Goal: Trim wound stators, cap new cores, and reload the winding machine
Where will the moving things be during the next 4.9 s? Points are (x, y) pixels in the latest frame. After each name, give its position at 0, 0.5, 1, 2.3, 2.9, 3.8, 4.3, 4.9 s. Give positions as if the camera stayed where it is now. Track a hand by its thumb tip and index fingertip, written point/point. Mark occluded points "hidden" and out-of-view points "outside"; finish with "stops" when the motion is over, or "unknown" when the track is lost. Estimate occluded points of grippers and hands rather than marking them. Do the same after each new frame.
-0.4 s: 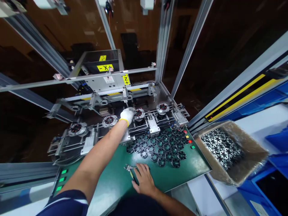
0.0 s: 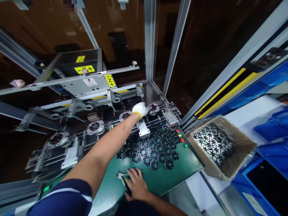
copper-wound stator: (57, 139) (57, 139) (57, 139) hidden (85, 192) stops
copper-wound stator: (95, 126) (95, 126) (95, 126) (108, 192) (97, 183) stops
copper-wound stator: (153, 108) (153, 108) (153, 108) (153, 108) (153, 108) (153, 105) (144, 180) (102, 193)
left hand: (151, 107)/(147, 107) (156, 106)/(154, 105) (57, 160)/(62, 157) unknown
right hand: (123, 196)/(124, 179) (124, 195)/(125, 179) (119, 183)/(115, 172) (108, 196)/(110, 197) (140, 137)/(136, 134) (155, 112)/(154, 110) (138, 184)/(139, 184) (106, 201)/(104, 196)

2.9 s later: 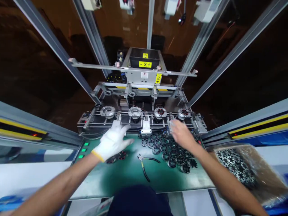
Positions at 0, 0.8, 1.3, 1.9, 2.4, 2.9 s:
copper-wound stator: (161, 112) (162, 112) hidden hidden (109, 171) (109, 171)
copper-wound stator: (184, 113) (187, 109) (168, 169) (125, 165) stops
left hand: (132, 139)/(129, 128) (165, 116)/(159, 113) (172, 113)/(166, 111) (111, 178)/(107, 179) (93, 173)/(92, 167) (96, 173)/(94, 168)
right hand: (171, 133)/(167, 129) (187, 116)/(187, 114) (167, 169)/(162, 170) (128, 172)/(127, 168) (158, 155)/(156, 156) (112, 118)/(113, 118)

